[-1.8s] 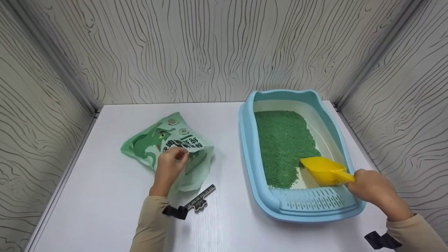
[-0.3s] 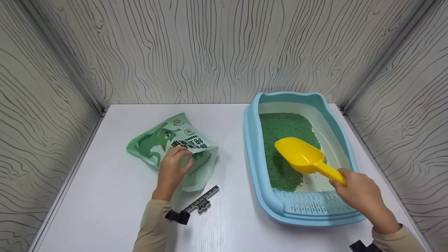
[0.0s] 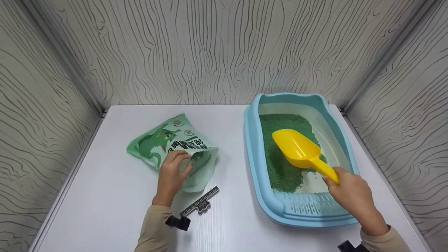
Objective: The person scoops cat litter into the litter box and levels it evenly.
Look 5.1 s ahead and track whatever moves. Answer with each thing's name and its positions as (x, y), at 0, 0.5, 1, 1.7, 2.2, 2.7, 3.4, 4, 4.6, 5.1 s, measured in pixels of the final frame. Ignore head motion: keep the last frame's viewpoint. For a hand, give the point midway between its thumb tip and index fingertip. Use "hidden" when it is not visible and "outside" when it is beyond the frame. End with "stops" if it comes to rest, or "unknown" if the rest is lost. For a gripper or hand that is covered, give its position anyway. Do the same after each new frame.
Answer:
yellow plastic scoop: (303, 154) (292, 143) (278, 137) (253, 138) (237, 141) (231, 142) (231, 143) stops
left hand: (195, 166) (192, 177) (178, 185) (175, 192) (170, 196) (160, 196) (158, 197) (158, 198) (158, 198) (158, 194)
right hand: (332, 182) (317, 177) (300, 172) (273, 174) (256, 178) (248, 178) (241, 176) (242, 177) (241, 182) (241, 182)

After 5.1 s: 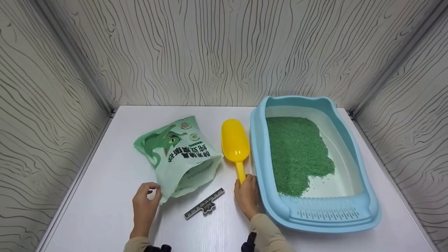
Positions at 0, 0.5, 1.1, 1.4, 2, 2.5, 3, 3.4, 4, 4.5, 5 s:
left hand: (164, 194) (165, 194) (163, 199) (167, 201) (167, 202) (163, 201) (156, 198) (149, 200) (146, 197) stops
right hand: (247, 184) (247, 185) (245, 179) (239, 175) (227, 165) (226, 165) (224, 170) stops

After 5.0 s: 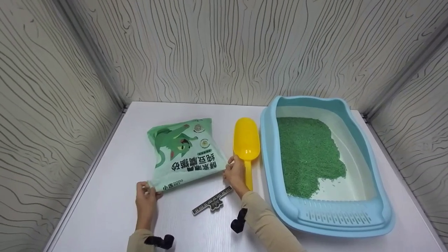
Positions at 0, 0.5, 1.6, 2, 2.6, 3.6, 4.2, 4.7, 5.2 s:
long metal bag clip: (213, 201) (213, 201) (213, 201) (212, 201) (212, 201) (208, 188) (205, 182) (203, 178) hidden
left hand: (159, 193) (170, 190) (180, 189) stops
right hand: (233, 171) (231, 172) (228, 194) (226, 206) (223, 209) (215, 196) (213, 190) (213, 186) unknown

